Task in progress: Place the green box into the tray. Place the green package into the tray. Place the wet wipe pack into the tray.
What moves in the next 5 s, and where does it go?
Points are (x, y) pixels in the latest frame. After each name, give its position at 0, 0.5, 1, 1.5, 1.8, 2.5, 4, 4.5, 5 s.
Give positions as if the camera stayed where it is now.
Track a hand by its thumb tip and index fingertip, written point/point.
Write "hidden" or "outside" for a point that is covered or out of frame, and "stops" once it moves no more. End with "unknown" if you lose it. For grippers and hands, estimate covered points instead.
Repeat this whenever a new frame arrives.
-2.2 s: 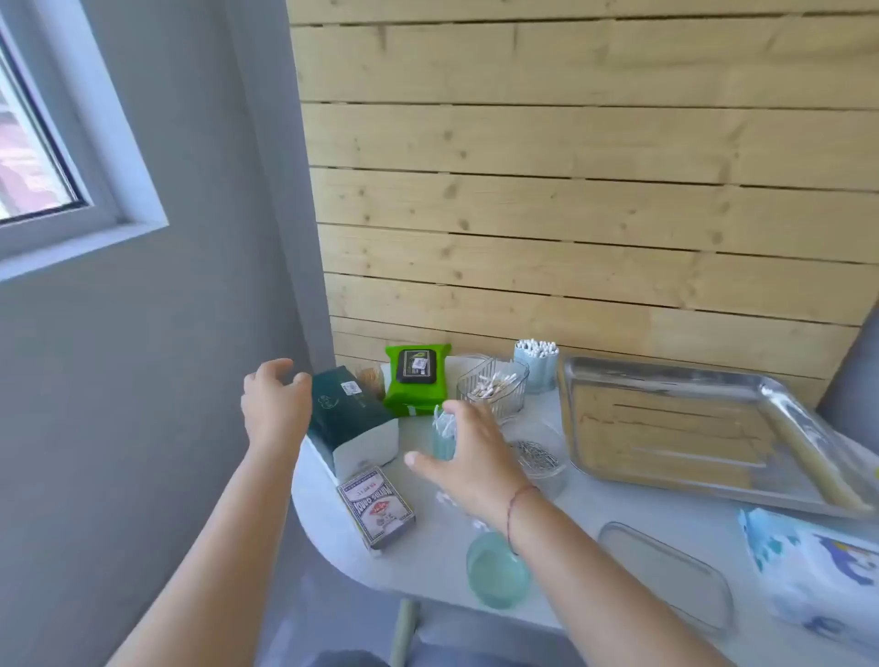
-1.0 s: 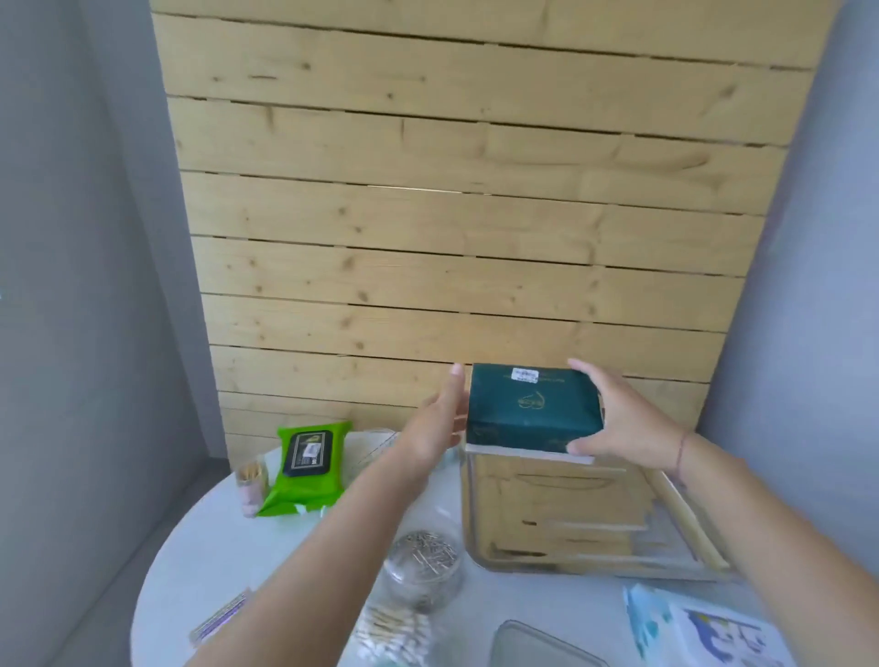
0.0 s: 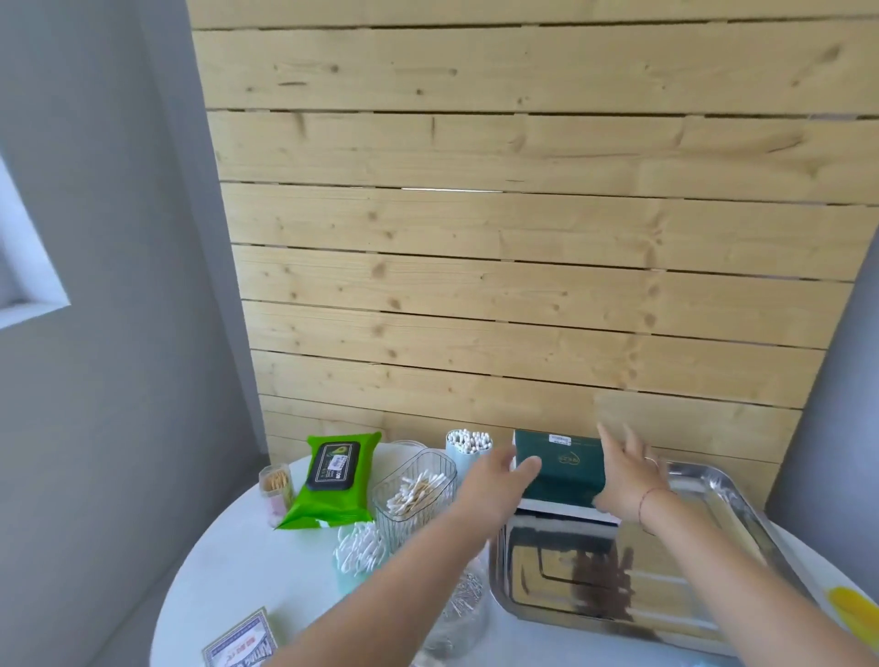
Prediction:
bright green package: (334, 480) (334, 480) (327, 477) (336, 394) (480, 406) (584, 559) (564, 567) stops
white and blue wet wipe pack: outside outside outside outside outside outside outside (582, 503) (576, 509)
left hand: (535, 453)/(524, 448) (323, 418)/(324, 421) (350, 422)/(330, 446) (336, 344)/(329, 367) (457, 360)/(438, 376) (586, 566)/(563, 547) outside (577, 551)/(537, 444) (554, 498)/(538, 453)
right hand: (599, 494)/(603, 420) (308, 515)/(353, 439) (348, 484)/(363, 423) (362, 414)/(369, 359) (529, 445)/(517, 403) (645, 549)/(638, 557) outside/(749, 656) (605, 540)/(582, 449) (591, 498)/(597, 455)

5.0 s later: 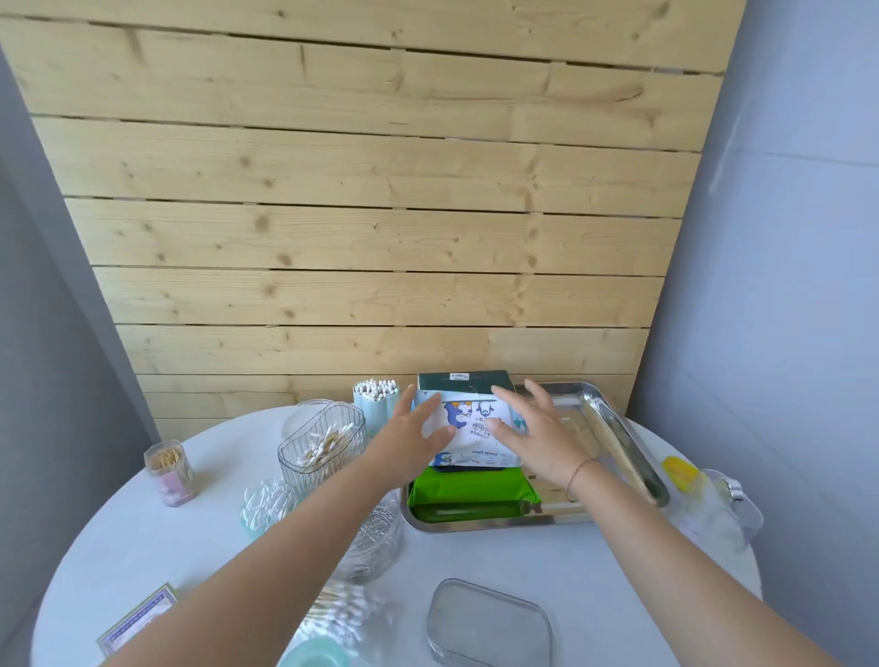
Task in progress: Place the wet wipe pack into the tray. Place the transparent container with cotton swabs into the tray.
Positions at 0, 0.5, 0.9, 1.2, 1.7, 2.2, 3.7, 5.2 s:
clear ribbed container of cotton swabs: (323, 450) (323, 450) (323, 450) (323, 450) (323, 450) (323, 450) (325, 457) (531, 637)
clear rectangular lid: (489, 626) (489, 626) (489, 626) (489, 626) (489, 626) (489, 629) (305, 431) (533, 612)
left hand: (454, 425)/(440, 389) (416, 442)/(427, 410) (417, 424)/(404, 397) (289, 505)/(311, 492) outside/(319, 582) outside/(305, 586) (316, 478)/(300, 441) outside/(509, 584)
right hand: (486, 419)/(491, 384) (480, 422)/(482, 399) (495, 419)/(511, 387) (475, 655)/(478, 541) outside/(489, 564) outside/(501, 559) (299, 469)/(237, 396) outside/(501, 549)

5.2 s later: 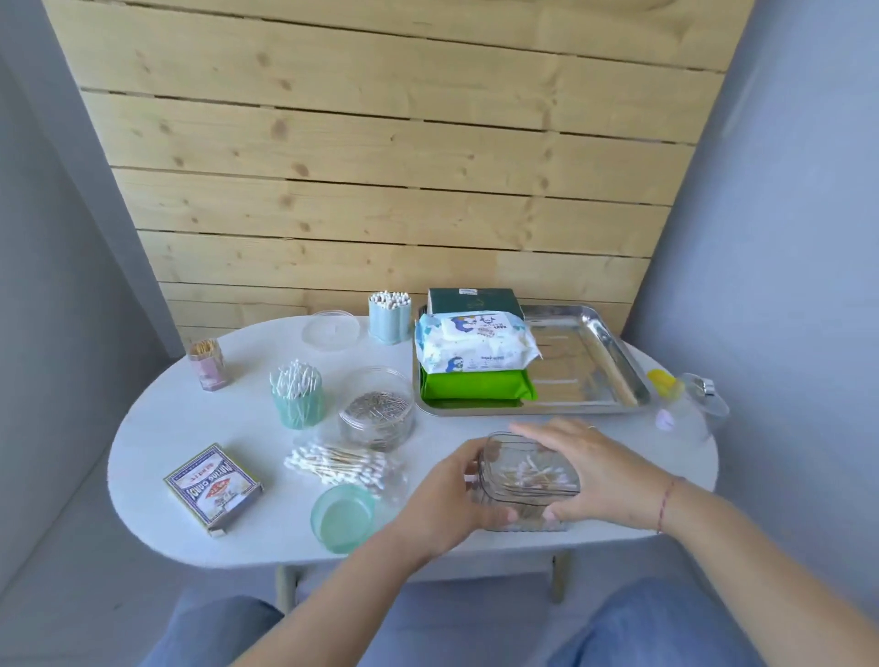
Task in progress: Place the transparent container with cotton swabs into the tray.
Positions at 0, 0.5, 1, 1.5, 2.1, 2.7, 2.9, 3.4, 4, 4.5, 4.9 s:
clear ribbed container of cotton swabs: (525, 488) (515, 479) (512, 475) (516, 479) (515, 480) (518, 479) (517, 479) (539, 466) (582, 292) (558, 316) (553, 316)
clear rectangular lid: (529, 468) (517, 453) (513, 449) (516, 452) (516, 454) (520, 452) (520, 454) (542, 440) (585, 268) (561, 294) (556, 295)
left hand: (517, 516)/(510, 448) (499, 502)/(482, 431) (498, 498)/(480, 433) (477, 434)/(494, 432) (470, 437)/(491, 430) (489, 455)/(507, 443) (486, 456)/(503, 438) (508, 434)/(493, 427) (565, 226)/(552, 275) (547, 251)/(530, 282) (537, 248)/(521, 278)
right hand: (541, 515)/(505, 419) (515, 491)/(502, 412) (512, 492)/(497, 416) (550, 424)/(528, 428) (550, 427)/(526, 437) (563, 461)/(545, 445) (560, 460)/(543, 444) (600, 450)/(570, 425) (625, 258)/(601, 276) (593, 296)/(583, 304) (588, 293)/(580, 304)

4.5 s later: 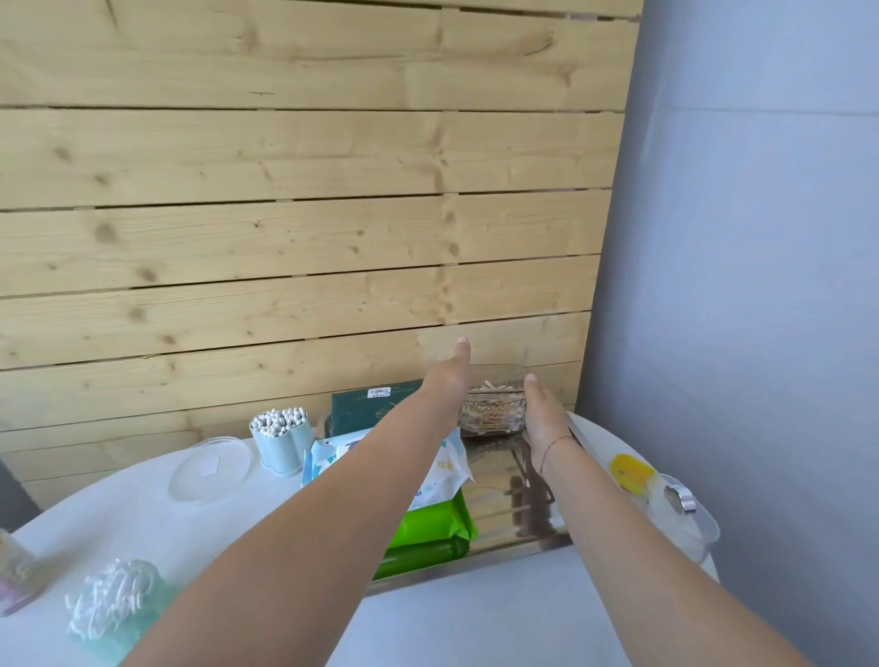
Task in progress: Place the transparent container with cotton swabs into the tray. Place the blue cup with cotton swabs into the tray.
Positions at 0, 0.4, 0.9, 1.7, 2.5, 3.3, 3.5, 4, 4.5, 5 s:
blue cup of cotton swabs: (282, 440) (282, 440) (282, 440) (282, 440) (282, 440) (282, 440) (288, 435) (216, 431) (347, 656) outside
clear cover with heart-shaped knob: (680, 516) (680, 516) (680, 516) (658, 516) (577, 499) (434, 440) (422, 449) (398, 448) (392, 595) (399, 603)
green cup of cotton swabs: (119, 609) (119, 609) (119, 609) (123, 612) (112, 559) (98, 598) (94, 609) stops
left hand: (461, 335)/(453, 369) (447, 335)/(441, 367) (305, 464)/(333, 457) (163, 629)/(102, 550) (159, 553)/(105, 518) (294, 453)/(251, 398) (304, 453)/(275, 406) (259, 444)/(219, 395) outside/(371, 568) outside/(401, 571)
right hand: (529, 375)/(522, 381) (521, 373)/(518, 381) (458, 498)/(446, 471) (620, 535)/(655, 517) (549, 514)/(590, 452) (425, 448)/(436, 384) (415, 461)/(424, 392) (414, 479)/(426, 378) outside/(414, 492) (413, 658)/(403, 506)

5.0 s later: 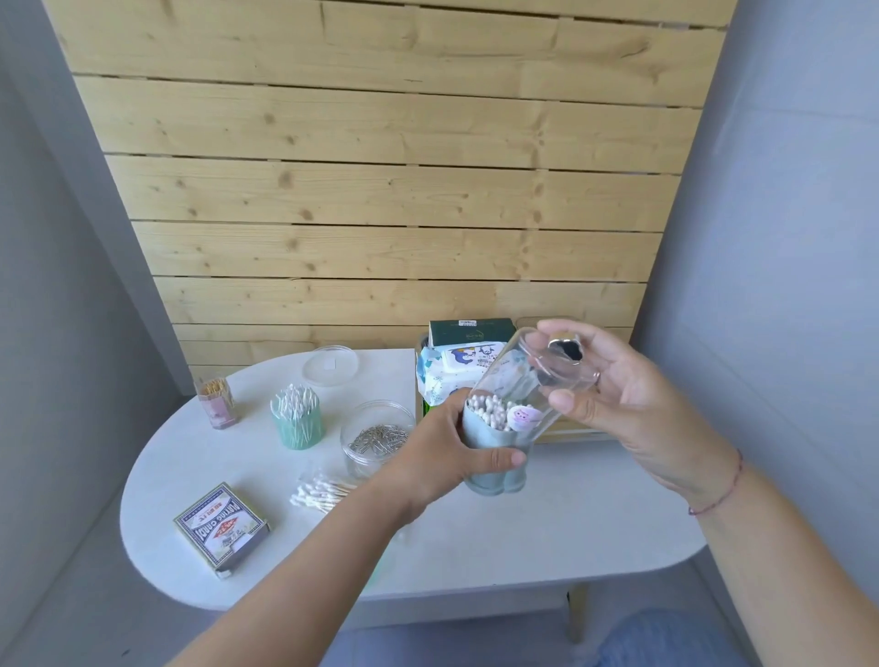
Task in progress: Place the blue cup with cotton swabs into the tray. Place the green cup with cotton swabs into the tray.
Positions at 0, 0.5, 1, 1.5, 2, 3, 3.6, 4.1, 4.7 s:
blue cup of cotton swabs: (493, 441) (501, 434) (504, 464) (503, 482) (568, 432) (553, 362) stops
clear cover with heart-shaped knob: (530, 384) (518, 391) (507, 451) (506, 471) (571, 423) (555, 354) stops
green cup of cotton swabs: (297, 417) (297, 417) (297, 417) (297, 417) (297, 417) (297, 417) (297, 417) (300, 411) (323, 414)
round translucent green lid: (350, 552) (350, 552) (350, 552) (350, 552) (350, 552) (350, 552) (350, 552) (350, 552) (407, 460)
left hand: (523, 460)/(508, 403) (525, 465)/(501, 400) (531, 499)/(500, 454) (507, 511)/(485, 485) (568, 461)/(553, 438) (581, 405)/(579, 385) (285, 444)/(307, 419) (326, 423)/(260, 387) (347, 438)/(319, 388)
right hand: (544, 397)/(537, 333) (524, 396)/(508, 337) (532, 428)/(503, 431) (520, 459)/(503, 471) (591, 409)/(573, 409) (568, 336)/(558, 363) (411, 413)/(410, 390) (301, 632)/(345, 529) (375, 495)/(398, 420)

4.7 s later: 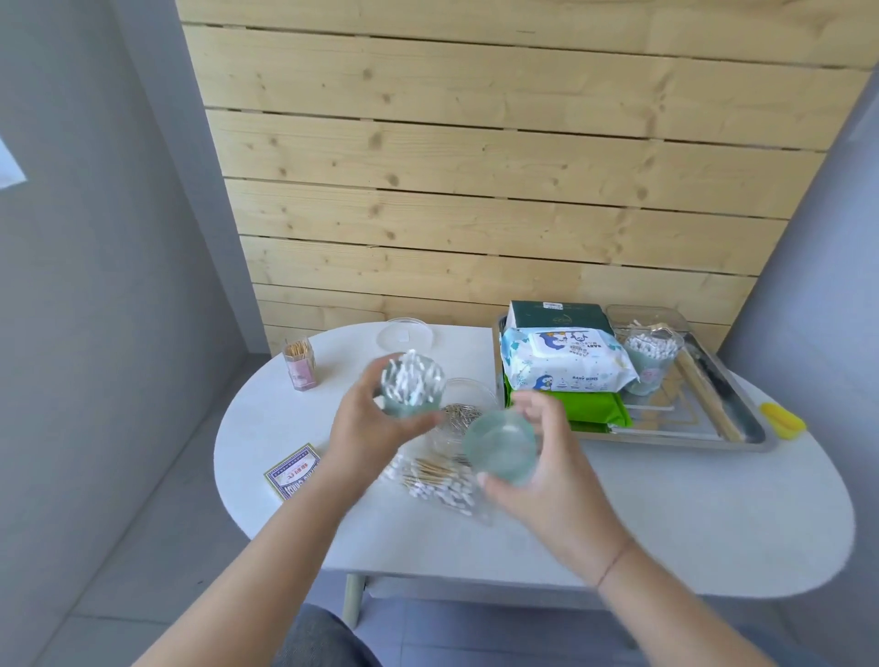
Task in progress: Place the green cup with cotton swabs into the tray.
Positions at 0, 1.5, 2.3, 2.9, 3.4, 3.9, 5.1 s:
green cup of cotton swabs: (412, 388) (559, 428) (583, 421) stops
round translucent green lid: (500, 446) (577, 399) (578, 388) (585, 376) stops
left hand: (442, 415)/(414, 361) (602, 451)/(573, 384) (619, 423)/(595, 376) (618, 417)/(590, 380) (626, 427)/(587, 384) (626, 424)/(593, 383) (624, 416)/(591, 367)
right hand: (473, 479)/(503, 403) (561, 393)/(549, 352) (591, 373)/(550, 379) (594, 380)/(566, 341) (607, 396)/(574, 351) (600, 386)/(574, 347) (581, 374)/(567, 336)

